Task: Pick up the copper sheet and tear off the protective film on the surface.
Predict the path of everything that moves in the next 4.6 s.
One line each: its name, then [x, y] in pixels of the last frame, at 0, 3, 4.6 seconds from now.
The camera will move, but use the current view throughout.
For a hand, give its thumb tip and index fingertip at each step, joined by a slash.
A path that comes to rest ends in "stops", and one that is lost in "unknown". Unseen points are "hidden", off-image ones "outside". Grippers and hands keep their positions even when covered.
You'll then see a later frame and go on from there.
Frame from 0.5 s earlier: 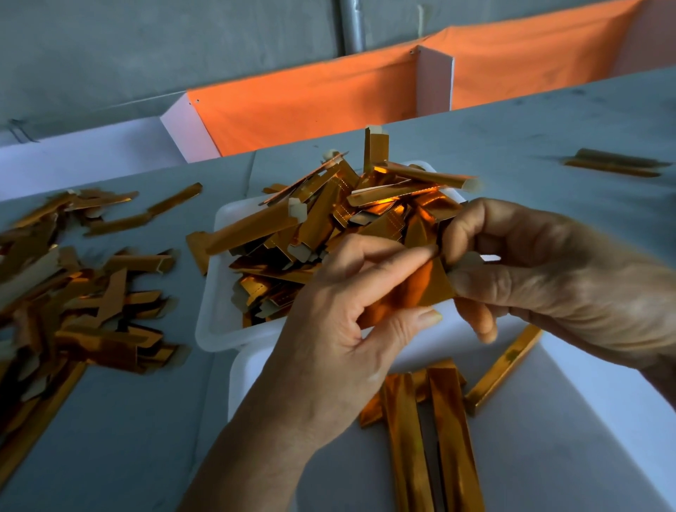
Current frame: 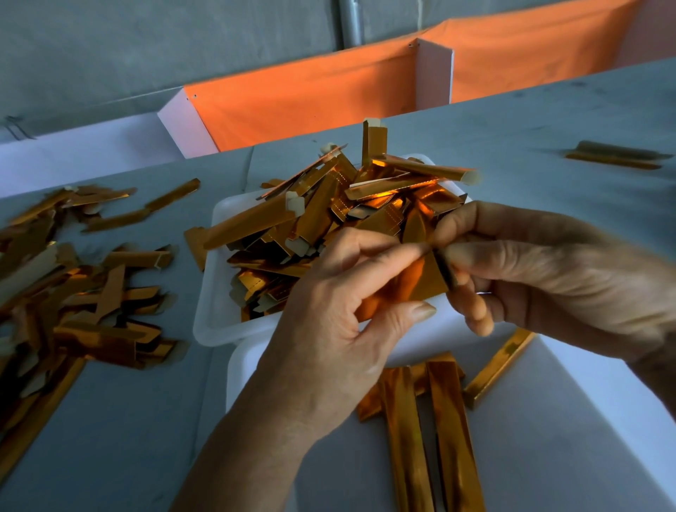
shiny copper-gold foil carton: [407, 281] [386, 252] [418, 257]
left hand: [437, 305]/[436, 241] [442, 263]/[373, 214] [417, 261]/[439, 215]
right hand: [473, 269]/[434, 251] [382, 343]/[402, 319] [496, 260]/[445, 207]

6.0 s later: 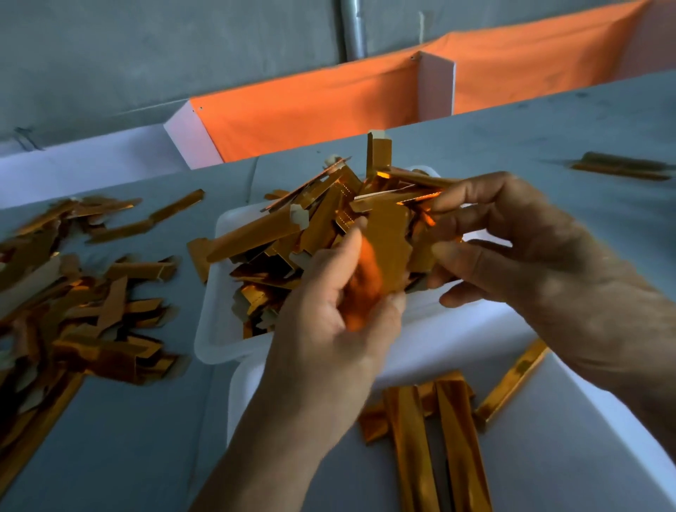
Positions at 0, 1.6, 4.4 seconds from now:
shiny copper-gold foil carton: [377, 264] [407, 304] [421, 313]
left hand: [415, 304]/[383, 216] [411, 274]/[429, 244] [419, 275]/[454, 256]
right hand: [447, 254]/[432, 211] [433, 284]/[428, 261] [472, 241]/[450, 247]

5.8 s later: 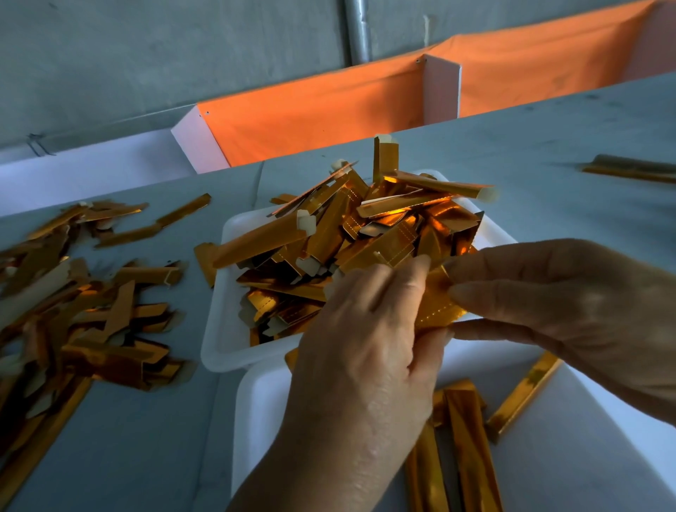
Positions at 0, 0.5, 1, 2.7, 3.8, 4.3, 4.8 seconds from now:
shiny copper-gold foil carton: hidden hidden hidden [423, 316] [453, 281] [427, 300] [439, 300]

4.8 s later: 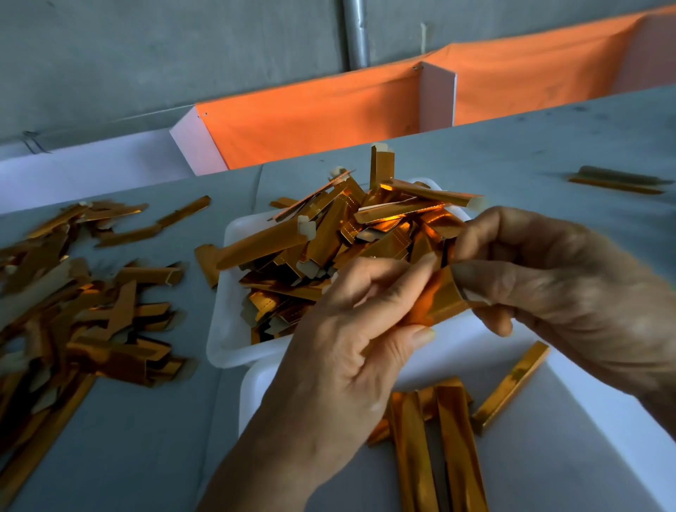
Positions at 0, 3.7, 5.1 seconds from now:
shiny copper-gold foil carton: [428, 303] [419, 313] [388, 292]
left hand: [433, 326]/[444, 248] [461, 346]/[438, 280] [370, 269]/[346, 245]
right hand: [441, 288]/[456, 271] [431, 299]/[438, 308] [465, 315]/[441, 290]

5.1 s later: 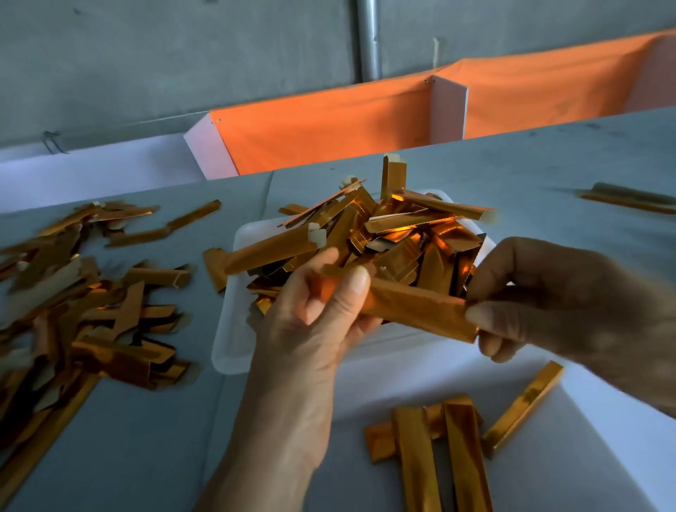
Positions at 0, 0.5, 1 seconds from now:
shiny copper-gold foil carton: [401, 304] [406, 374] [427, 322]
left hand: [383, 280]/[358, 254] [419, 302]/[434, 277] [461, 319]/[454, 252]
right hand: [486, 332]/[456, 304] [431, 307]/[432, 271] [471, 287]/[450, 249]

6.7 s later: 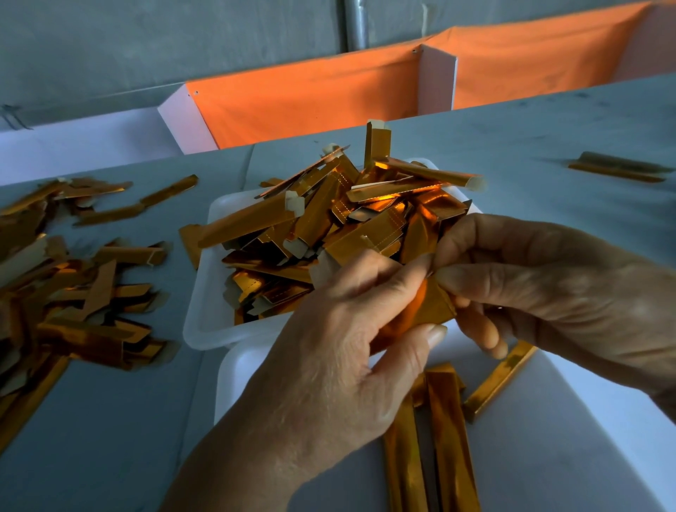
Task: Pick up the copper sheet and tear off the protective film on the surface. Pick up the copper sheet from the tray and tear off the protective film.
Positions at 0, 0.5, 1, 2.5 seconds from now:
shiny copper-gold foil carton: hidden [425, 314] [423, 315] [402, 441]

